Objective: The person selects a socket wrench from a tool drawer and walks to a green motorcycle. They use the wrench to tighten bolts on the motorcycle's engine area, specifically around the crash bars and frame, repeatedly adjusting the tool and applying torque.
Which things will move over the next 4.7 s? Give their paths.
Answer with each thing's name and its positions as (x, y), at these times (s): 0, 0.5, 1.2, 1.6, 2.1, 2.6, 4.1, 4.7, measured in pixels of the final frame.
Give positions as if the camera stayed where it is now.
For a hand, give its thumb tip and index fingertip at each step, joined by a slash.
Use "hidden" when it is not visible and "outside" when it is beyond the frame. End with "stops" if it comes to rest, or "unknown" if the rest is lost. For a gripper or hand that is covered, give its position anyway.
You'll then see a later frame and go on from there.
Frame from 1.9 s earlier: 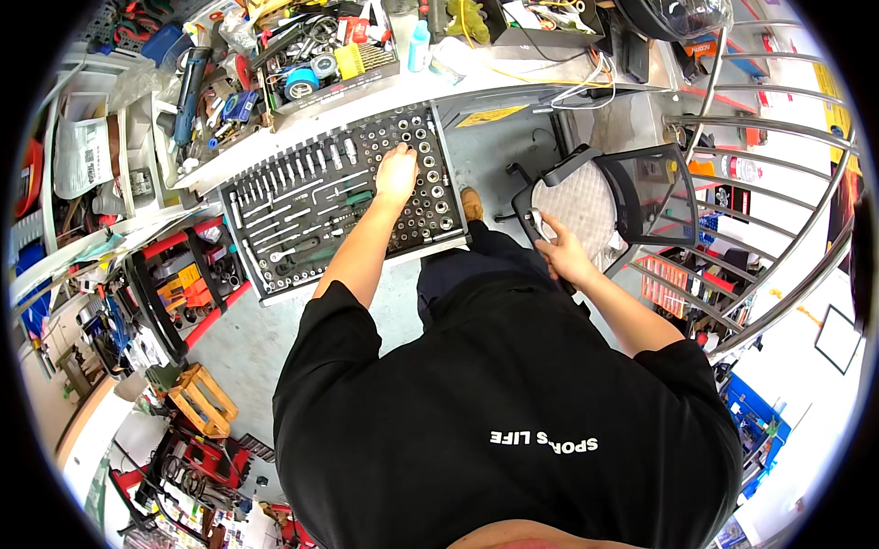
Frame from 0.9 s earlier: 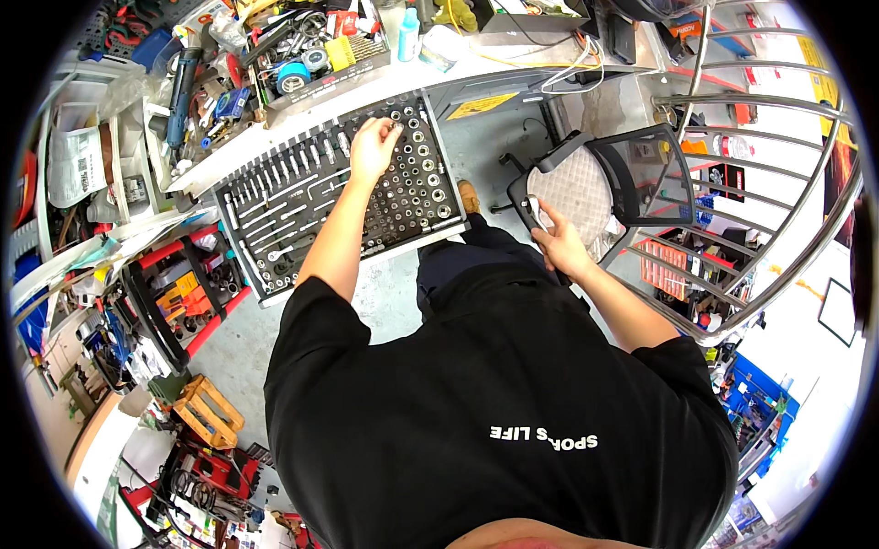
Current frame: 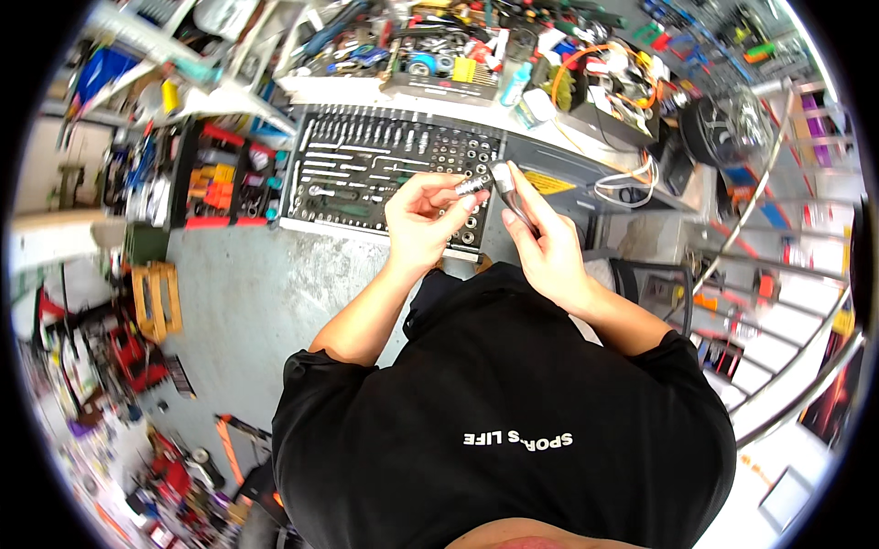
chrome ratchet wrench with black grip: (526, 220) (473, 320) (419, 499) (408, 522) (428, 548) outside outside outside
small chrome socket: (470, 185) (417, 322) (405, 518) (420, 536) outside outside outside outside
left hand: (469, 201)/(460, 177) (429, 322)/(409, 315) (407, 517)/(399, 521) (420, 540)/(415, 539) outside outside outside outside
right hand: (507, 218)/(511, 163) (467, 339)/(428, 292) (419, 511)/(403, 504) (417, 530)/(409, 526) outside outside outside outside

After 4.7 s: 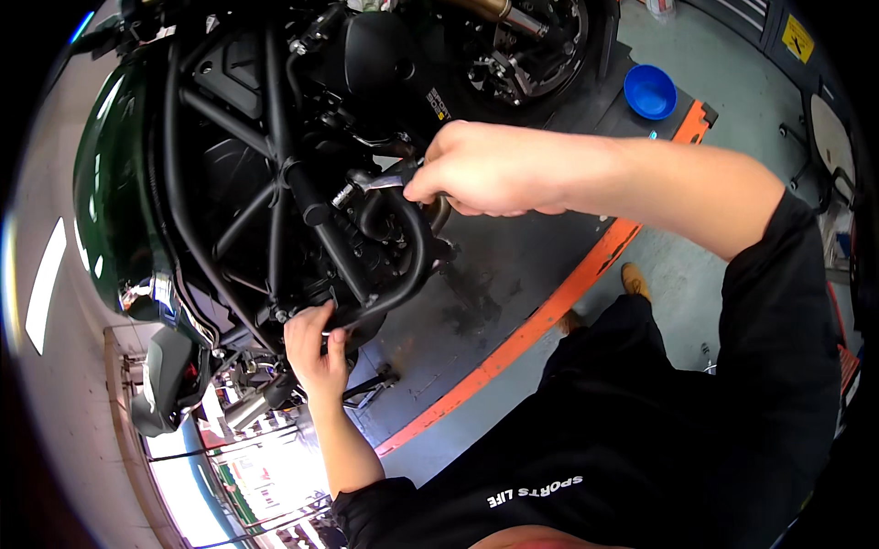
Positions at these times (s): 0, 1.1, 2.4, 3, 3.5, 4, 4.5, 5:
left hand: (344, 325)/(329, 306) (328, 349)/(315, 314) (329, 340)/(321, 314) (337, 341)/(323, 305) (330, 336)/(324, 308) (328, 339)/(321, 312) (333, 342)/(324, 314) (339, 339)/(330, 312)
right hand: (421, 193)/(447, 212) (313, 145)/(337, 140) (309, 150)/(328, 147) (306, 163)/(324, 161) (311, 156)/(325, 153) (337, 170)/(344, 163) (362, 199)/(363, 187) (356, 192)/(358, 189)

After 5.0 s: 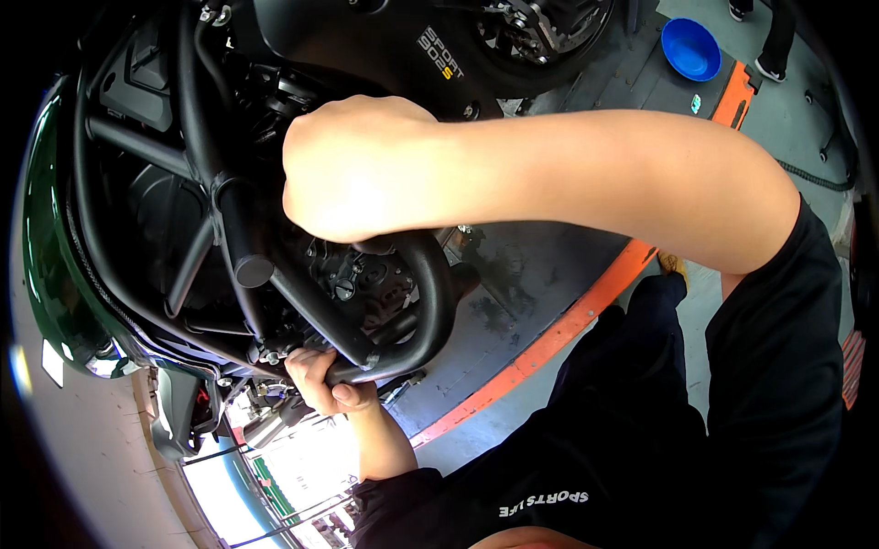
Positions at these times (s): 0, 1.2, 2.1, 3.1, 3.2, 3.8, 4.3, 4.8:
chrome ratchet wrench with black grip: hidden (492, 177) (480, 284) (488, 271) (490, 271) (489, 260) (381, 188) hidden
small chrome socket: hidden (326, 202) (328, 260) (342, 255) (342, 254) (334, 240) (303, 206) hidden
left hand: (340, 392)/(330, 349) (340, 388)/(313, 375) (338, 268)/(299, 265) (362, 251)/(325, 246) (362, 251)/(325, 244) (371, 271)/(291, 247) (319, 358)/(312, 328) (308, 376)/(326, 339)
right hand: (334, 202)/(340, 194) (562, 228)/(537, 213) (538, 342)/(508, 285) (546, 328)/(509, 290) (548, 327)/(511, 289) (548, 321)/(514, 289) (427, 211)/(463, 203) (373, 194)/(368, 189)

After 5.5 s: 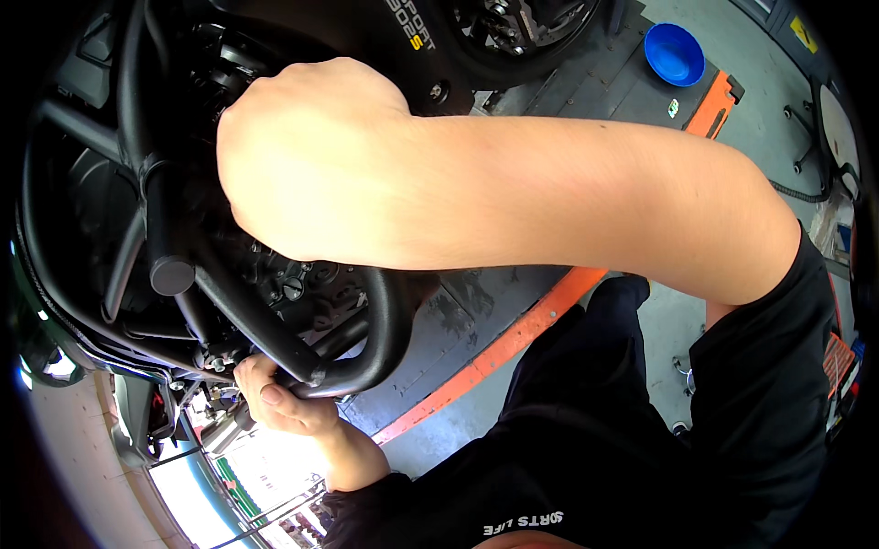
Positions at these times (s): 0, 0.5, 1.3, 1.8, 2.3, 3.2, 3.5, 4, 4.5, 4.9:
left hand: (260, 390)/(281, 350) (266, 385)/(281, 350) (263, 389)/(285, 352) (275, 382)/(290, 350) (276, 378)/(294, 346) (297, 332)/(304, 347) (305, 331)/(308, 348) (319, 327)/(315, 351) (312, 330)/(312, 351) (313, 332)/(314, 353)
right hand: (328, 205)/(326, 194) (300, 195)/(302, 185) (295, 194)/(312, 187) (259, 184)/(271, 176) (284, 190)/(313, 193) (291, 151)/(314, 173) (305, 139)/(316, 161) (320, 108)/(345, 113) (318, 122)/(351, 130) (321, 111)/(361, 90)

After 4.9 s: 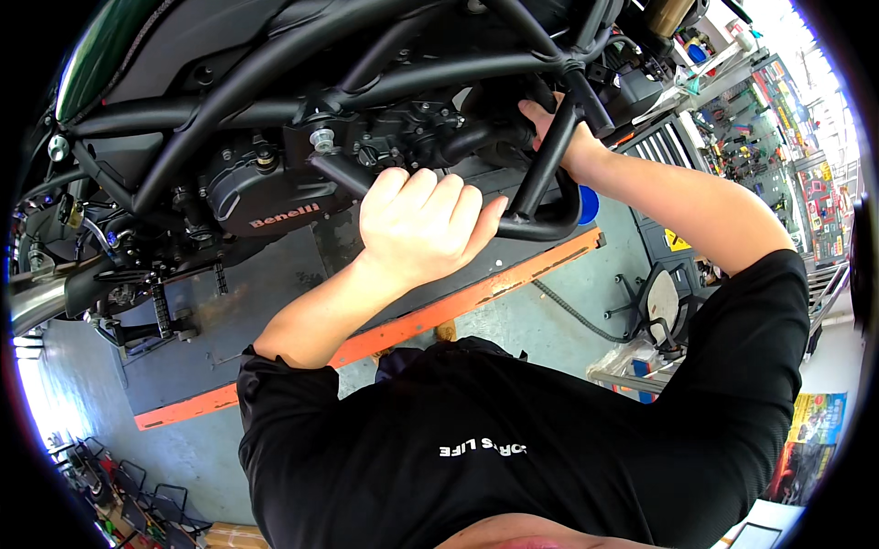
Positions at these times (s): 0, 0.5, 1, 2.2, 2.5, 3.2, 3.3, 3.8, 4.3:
left hand: (487, 196)/(453, 212) (491, 194)/(453, 218) (478, 193)/(445, 211) (468, 192)/(436, 212) (476, 193)/(441, 212) (485, 204)/(453, 213) (487, 204)/(453, 214) (487, 202)/(452, 216) (476, 192)/(440, 212)
right hand: (516, 101)/(525, 112) (515, 97)/(534, 110) (509, 106)/(517, 118) (517, 93)/(545, 124) (518, 92)/(522, 116) (527, 112)/(545, 134) (528, 113)/(552, 131) (519, 116)/(536, 139) (503, 103)/(512, 121)

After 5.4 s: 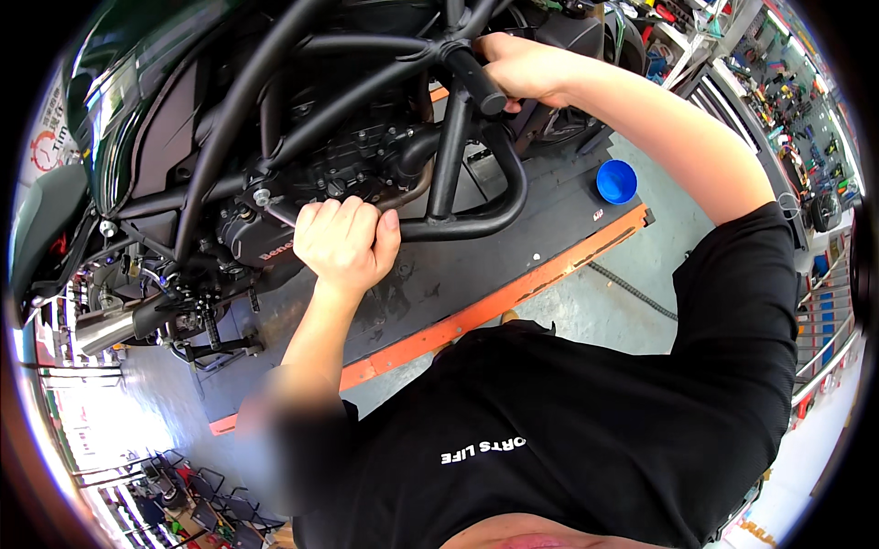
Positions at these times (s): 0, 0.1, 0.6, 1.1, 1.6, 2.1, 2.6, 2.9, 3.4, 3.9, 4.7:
left hand: (390, 204)/(368, 229) (387, 207)/(368, 229) (351, 220)/(343, 227) (358, 236)/(325, 221) (334, 260)/(286, 239) (315, 277)/(269, 251) (340, 258)/(327, 242) (360, 244)/(359, 217) (346, 219)/(341, 221) (354, 218)/(346, 220) (364, 220)/(357, 215)
right hand: (468, 86)/(471, 91) (454, 99)/(454, 94) (433, 117)/(433, 110) (429, 112)/(434, 84) (420, 121)/(421, 86) (419, 127)/(422, 99) (423, 136)/(434, 104) (434, 144)/(437, 91) (437, 108)/(434, 109) (458, 85)/(457, 99) (449, 115)/(453, 123)

